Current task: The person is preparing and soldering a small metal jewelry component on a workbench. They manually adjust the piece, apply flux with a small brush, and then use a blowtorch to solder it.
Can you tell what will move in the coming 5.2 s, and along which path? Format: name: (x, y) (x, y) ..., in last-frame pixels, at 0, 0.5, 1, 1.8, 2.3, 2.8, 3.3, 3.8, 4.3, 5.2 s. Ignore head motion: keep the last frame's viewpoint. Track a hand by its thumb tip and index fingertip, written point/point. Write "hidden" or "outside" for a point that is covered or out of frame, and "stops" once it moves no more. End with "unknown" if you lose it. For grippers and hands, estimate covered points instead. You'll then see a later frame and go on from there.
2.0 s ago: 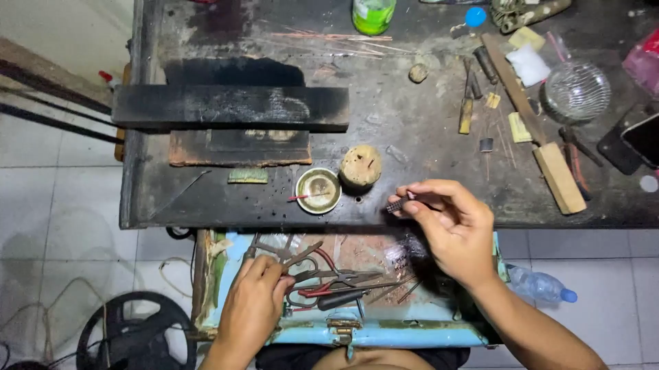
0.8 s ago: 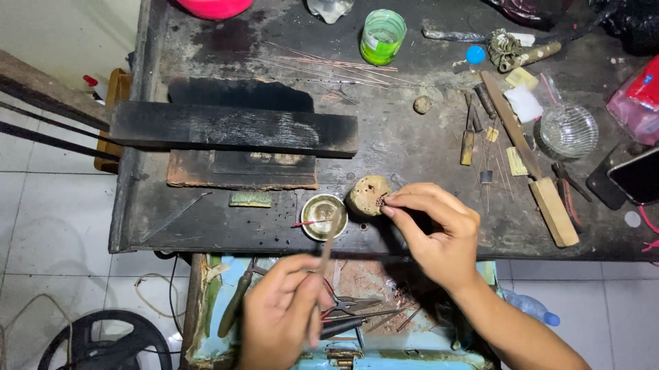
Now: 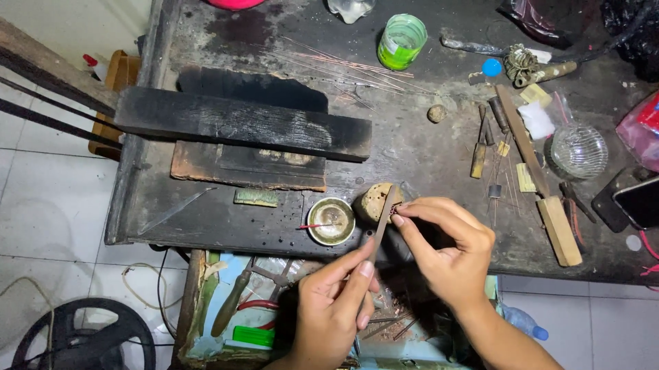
small flat metal file: (382, 224) (383, 221) (388, 205) (385, 208) (389, 196) (387, 205) (390, 204) (392, 195) stops
left hand: (368, 269)/(376, 241) (375, 261)/(381, 232) (379, 240)/(387, 215) (375, 247)/(381, 218) (380, 228)/(383, 200) (374, 247)/(385, 224) (377, 249)/(387, 224) (382, 236)/(391, 212) stops

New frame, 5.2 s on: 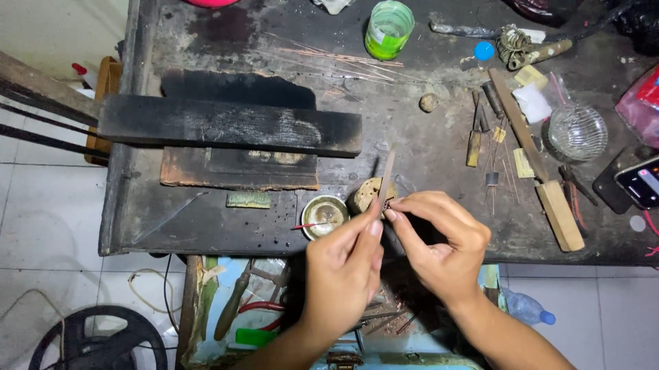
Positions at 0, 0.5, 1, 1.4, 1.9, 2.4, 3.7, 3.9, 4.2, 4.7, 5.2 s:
small flat metal file: (384, 187) (385, 181) (385, 185) (383, 194) (385, 185) (385, 181) (383, 189) (382, 193) (385, 185) (373, 190) (328, 303)
curved copper mesh jewelry piece: (387, 205) (388, 204) (388, 205) (388, 204) (388, 203) (388, 203) (387, 203) (387, 203) (388, 202) (390, 204) (427, 242)
left hand: (377, 229)/(385, 202) (377, 224)/(383, 196) (378, 225)/(384, 201) (374, 236)/(381, 207) (378, 226)/(383, 198) (378, 224)/(385, 198) (375, 233)/(382, 205) (375, 236)/(383, 209) (378, 226)/(385, 201) (366, 231)/(373, 198) (312, 330)/(320, 307)
right hand: (391, 209)/(393, 207) (391, 208)/(394, 208) (390, 210)/(393, 208) (390, 209)/(393, 207) (393, 207)/(394, 207) (391, 207)/(394, 207) (391, 208)/(394, 207) (392, 206)/(393, 206) (392, 206)/(394, 206) (393, 208)/(396, 208) (438, 240)/(435, 233)

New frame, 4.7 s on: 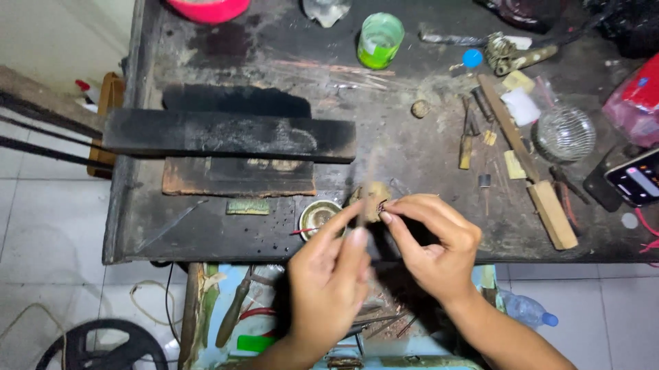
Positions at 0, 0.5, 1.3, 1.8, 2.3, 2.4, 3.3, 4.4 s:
small flat metal file: (366, 195) (328, 309) (317, 297) hidden hidden hidden (341, 322) hidden
curved copper mesh jewelry piece: (382, 208) (418, 244) (428, 248) (419, 267) (429, 278) (430, 277) (363, 228) (368, 265)
left hand: (360, 234)/(366, 203) (311, 336)/(319, 313) (299, 322)/(306, 305) (408, 323)/(382, 284) (443, 313)/(441, 298) (441, 314)/(439, 299) (364, 241)/(370, 223) (358, 268)/(361, 257)
right hand: (385, 211)/(388, 211) (428, 241)/(425, 235) (440, 247)/(445, 236) (427, 256)/(430, 237) (429, 259)/(421, 248) (430, 258)/(420, 247) (428, 220)/(421, 217) (379, 267)/(383, 263)

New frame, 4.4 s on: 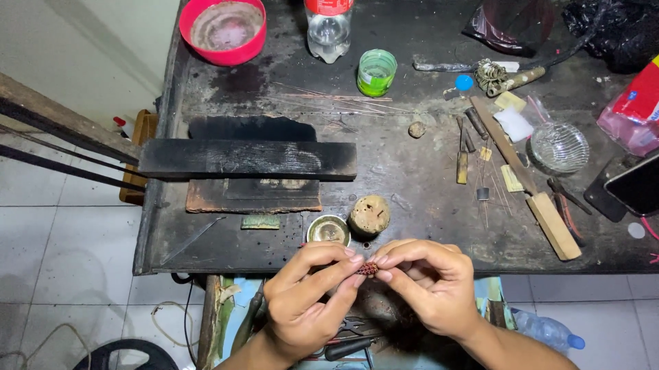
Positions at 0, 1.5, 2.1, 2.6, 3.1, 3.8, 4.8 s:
curved copper mesh jewelry piece: (368, 269) (373, 278) (410, 309) (416, 307) (395, 292) (368, 272) (371, 271)
left hand: (357, 270)/(359, 260) (370, 279)/(372, 266) (407, 313)/(409, 301) (412, 313)/(416, 304) (390, 297)/(393, 289) (359, 276)/(362, 272) (363, 273)/(370, 267)
right hand: (379, 273)/(383, 269) (382, 286)/(383, 276) (420, 313)/(419, 303) (418, 316)/(417, 306) (398, 300)/(394, 289) (367, 280)/(369, 263) (381, 278)/(378, 272)

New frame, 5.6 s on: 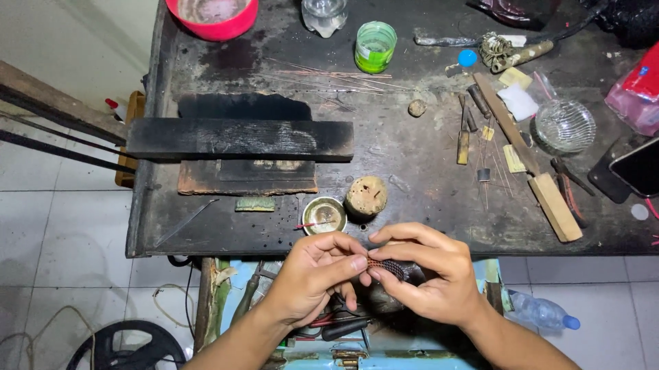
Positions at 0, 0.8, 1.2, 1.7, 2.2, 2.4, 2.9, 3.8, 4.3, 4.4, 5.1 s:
curved copper mesh jewelry piece: (386, 267) (389, 270) (392, 271) (393, 281) (392, 279) (389, 276) (359, 255) (363, 255) (361, 266) (362, 264) (364, 262)
left hand: (365, 264)/(368, 259) (368, 268)/(370, 263) (369, 267)/(366, 261) (370, 278)/(391, 265) (370, 276)/(377, 277) (367, 273)/(365, 274) (339, 255)/(339, 257) (343, 254)/(342, 256) (352, 268)/(346, 268) stops
right hand: (374, 268)/(374, 255) (374, 270)/(376, 258) (374, 272)/(376, 260) (376, 281)/(376, 267) (375, 280)/(374, 265) (374, 279)/(375, 260) (441, 244)/(445, 233) (416, 286)/(420, 281) (373, 277)/(369, 269) (371, 274)/(370, 267) (374, 270)/(371, 266)

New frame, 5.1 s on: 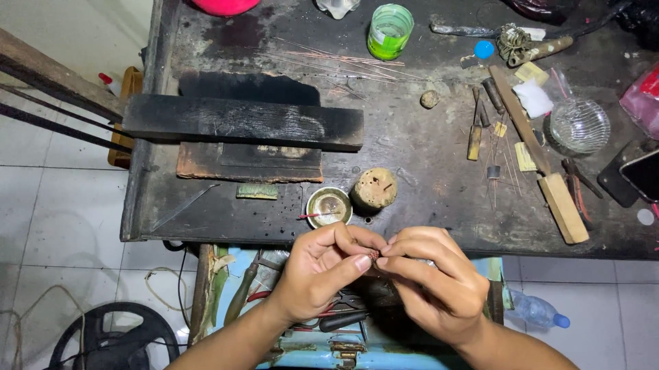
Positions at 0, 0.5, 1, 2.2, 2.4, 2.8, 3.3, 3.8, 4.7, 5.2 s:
curved copper mesh jewelry piece: (376, 256) (375, 256) (382, 252) (388, 259) stops
left hand: (366, 260)/(356, 263) (367, 262)/(355, 265) (365, 261)/(359, 264) (368, 268)/(366, 269) stops
right hand: (387, 265)/(384, 261) (390, 267)/(382, 261) (379, 261)/(388, 251) (390, 269)/(410, 262) (389, 269)/(411, 261) (389, 270)/(411, 264) (389, 270)/(408, 264) (388, 269)/(409, 266) (389, 267)/(408, 268) (388, 263)/(408, 262)

